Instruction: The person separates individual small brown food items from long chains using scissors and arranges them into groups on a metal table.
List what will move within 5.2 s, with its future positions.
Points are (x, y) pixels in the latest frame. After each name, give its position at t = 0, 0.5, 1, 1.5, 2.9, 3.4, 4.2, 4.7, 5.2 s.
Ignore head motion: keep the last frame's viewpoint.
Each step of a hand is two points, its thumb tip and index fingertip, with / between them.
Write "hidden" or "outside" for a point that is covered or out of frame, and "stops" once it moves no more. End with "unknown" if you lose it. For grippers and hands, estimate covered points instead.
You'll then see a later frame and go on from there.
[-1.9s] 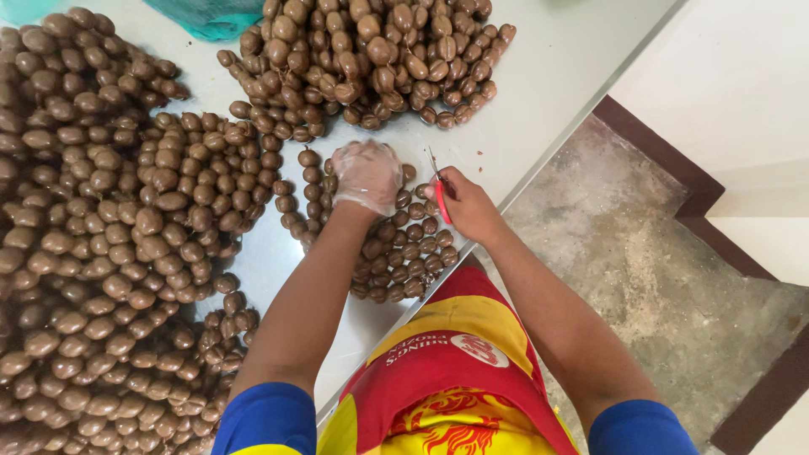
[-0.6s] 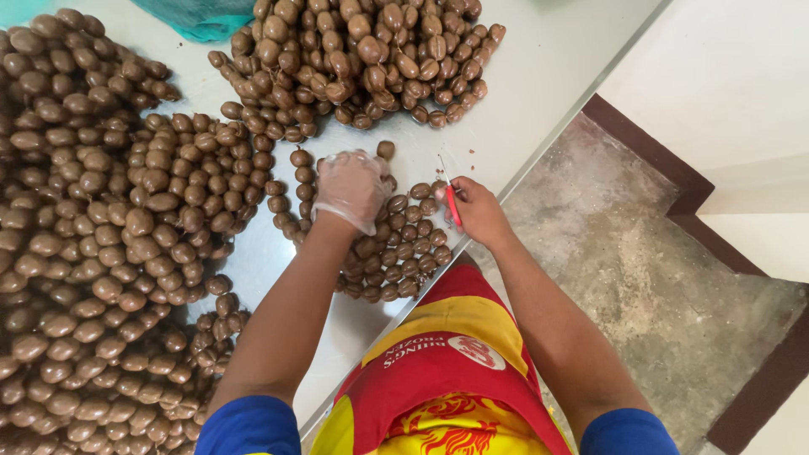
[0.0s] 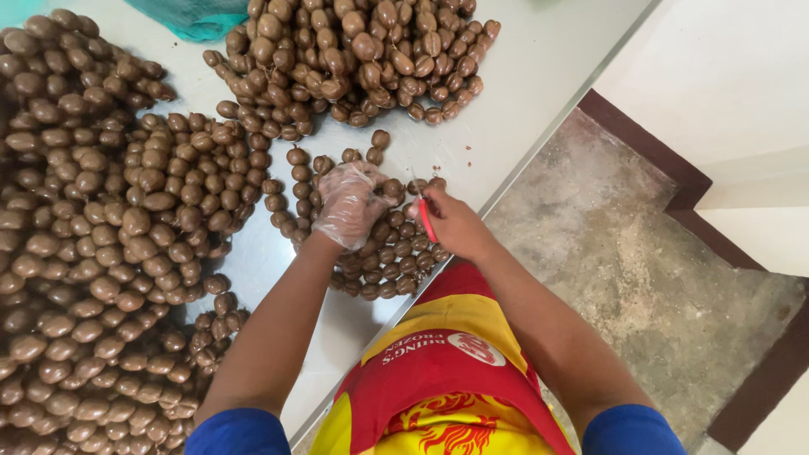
red-handled scissors: (423, 210) (421, 207) (430, 195) (395, 202) (416, 198) (384, 212) (463, 182) (393, 214) (383, 205)
left hand: (390, 206)/(385, 182) (390, 208)/(386, 186) (352, 177)/(344, 170) (374, 181)/(364, 178) (343, 197)/(330, 198) (371, 200)/(358, 204) (306, 159)/(289, 176) (350, 191)/(332, 181) (346, 213)/(347, 184)
right hand: (410, 211)/(420, 202) (410, 207)/(412, 207) (416, 192)/(421, 192) (384, 208)/(397, 184) (401, 202)/(415, 190) (371, 222)/(388, 193) (450, 175)/(454, 181) (380, 218)/(394, 204) (370, 209)/(385, 205)

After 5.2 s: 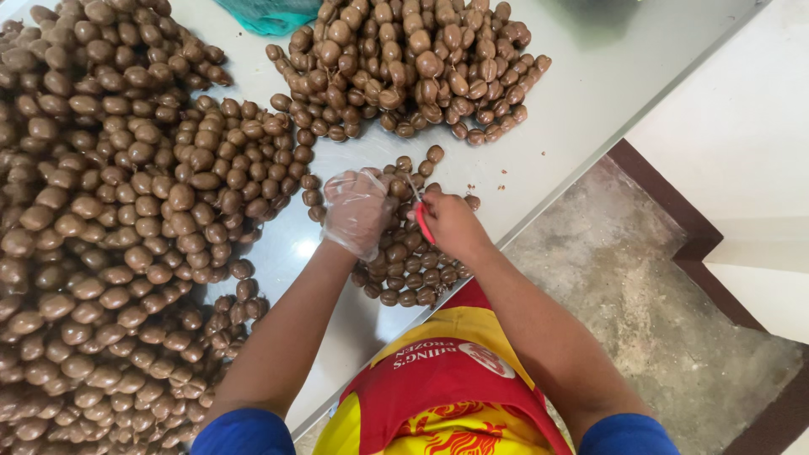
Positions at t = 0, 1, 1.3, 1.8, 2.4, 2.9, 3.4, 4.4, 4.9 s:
red-handled scissors: (421, 211) (438, 210) (444, 213) (487, 211) (546, 283) (563, 345) (550, 319) (549, 336) (553, 332)
large bunch of brown sausage chains: (401, 240) (405, 240) (414, 239) (409, 226) (402, 218) (395, 222) (401, 227) (386, 194) (355, 66)
left hand: (383, 215)/(389, 186) (405, 181)/(392, 172) (432, 203)/(420, 183) (374, 166)/(370, 159) (353, 259)/(380, 222) (355, 271)/(373, 243) (350, 270)/(373, 249) (365, 219)/(340, 204) (335, 82)/(321, 74)
right hand: (408, 214)/(422, 212) (423, 212)/(433, 204) (431, 213)/(449, 202) (473, 204)/(474, 212) (537, 276)/(533, 278) (556, 326)/(553, 334) (541, 305)/(540, 312) (541, 321)/(538, 325) (545, 315)/(541, 322)

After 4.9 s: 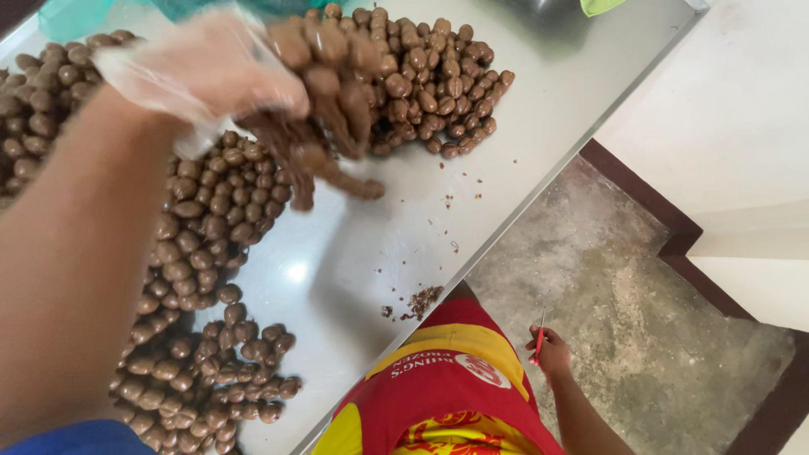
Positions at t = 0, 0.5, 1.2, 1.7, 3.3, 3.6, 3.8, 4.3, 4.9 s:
red-handled scissors: (540, 340) (539, 315) (537, 310) (536, 318) (554, 292) (546, 306) (536, 322) (534, 326) (533, 332)
large bunch of brown sausage chains: (322, 95) (355, 78) (390, 60) (390, 60) (390, 60) (390, 60) (390, 60) hidden hidden
right hand: (530, 323)/(528, 331) (531, 301)/(527, 306) (529, 297)/(525, 302) (529, 305)/(524, 310) (546, 282)/(541, 286) (537, 295)/(532, 299) (526, 310)/(523, 315) (524, 316)/(521, 318) (520, 319)/(516, 323)

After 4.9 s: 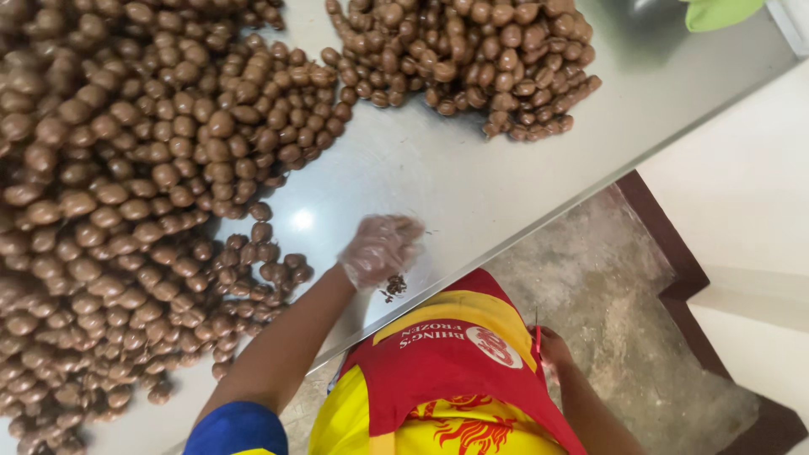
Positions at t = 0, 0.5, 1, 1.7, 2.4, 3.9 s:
red-handled scissors: (537, 337) (527, 286) hidden hidden hidden (497, 245)
left hand: (378, 253)/(394, 235) (367, 280)/(374, 264) (336, 318)/(342, 328) (275, 289)/(264, 292) (113, 404)/(138, 404) (263, 158)/(249, 157)
right hand: (528, 322)/(521, 324) (515, 279)/(511, 280) (513, 259)/(511, 265) (486, 245)/(486, 251) (480, 240)/(479, 247) (486, 232)/(482, 232)

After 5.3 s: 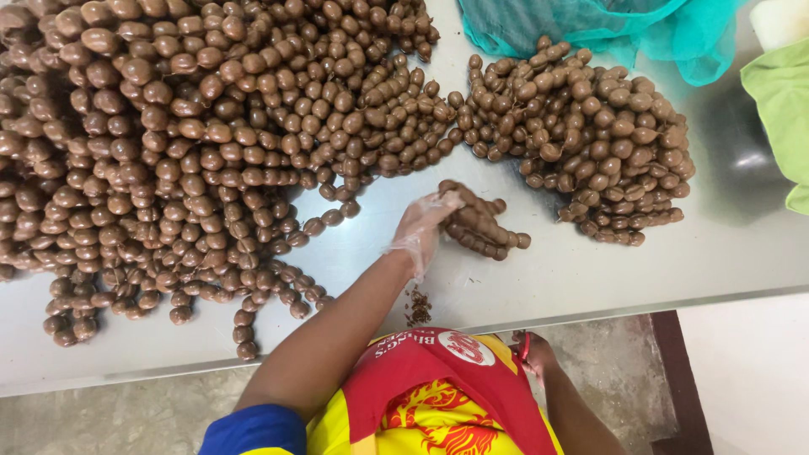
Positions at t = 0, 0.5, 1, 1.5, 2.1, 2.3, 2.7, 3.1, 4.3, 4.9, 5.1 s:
red-handled scissors: (525, 346) (526, 342) (521, 341) (527, 351) (528, 353) (527, 353) (525, 354) (540, 376) (486, 312) (493, 329) (490, 320)
small bunch of brown sausage chains: (478, 222) (466, 226) (466, 226) (466, 226) (466, 226) (466, 226) (466, 226) (466, 226) (487, 248) stops
bunch of brown sausage chains: hidden hidden hidden (337, 95) (355, 98) (375, 91) (481, 190) (454, 204) (455, 197) stops
left hand: (459, 201)/(467, 207) (406, 235)/(398, 231) (361, 124)/(353, 120) (354, 115)/(347, 104) (350, 72)/(336, 81) (386, 70)/(381, 83) (470, 168)/(466, 179) (423, 229)/(416, 233) (465, 288)/(474, 279) (466, 294)/(473, 285) (467, 299)/(473, 286)
right hand: (516, 331)/(509, 335) (519, 328)/(510, 330) (520, 321)/(508, 327) (515, 337)/(510, 347) (518, 339)/(513, 344) (516, 338)/(511, 345) (515, 338)/(509, 343) (529, 364)/(523, 371) (485, 317)/(494, 310) (488, 325)/(488, 324) (484, 324)/(491, 322)

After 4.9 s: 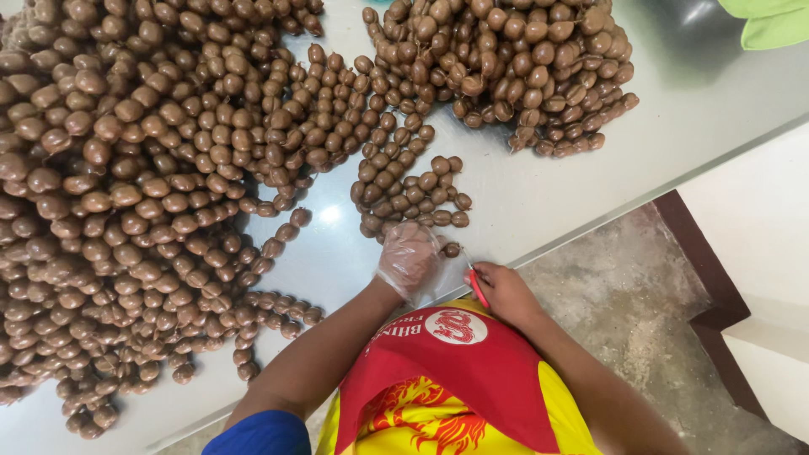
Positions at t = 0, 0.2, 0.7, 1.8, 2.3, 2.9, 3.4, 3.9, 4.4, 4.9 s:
red-handled scissors: (474, 279) (467, 272) (463, 271) (471, 250) (475, 251) (490, 251) (484, 237) (477, 229) (484, 239) (477, 230)
small bunch of brown sausage chains: (426, 212) (427, 213) (430, 214) (437, 209) (437, 211) (436, 210) (447, 225) stops
left hand: (436, 256)/(440, 244) (439, 260)/(441, 245) (437, 255)/(441, 248) (452, 240)/(441, 240) (452, 244)/(449, 229) (452, 246)/(452, 228) (450, 203)/(457, 185) (460, 224)/(457, 204) (459, 219)/(456, 198) (459, 226)/(454, 194)
right hand: (466, 279)/(469, 275) (462, 279)/(470, 274) (463, 276)/(473, 271) (466, 255)/(481, 242) (468, 255)/(477, 253) (480, 247)/(487, 246) (476, 233)/(484, 232) (474, 231)/(478, 226) (473, 235)/(471, 239) (466, 232)/(478, 231)

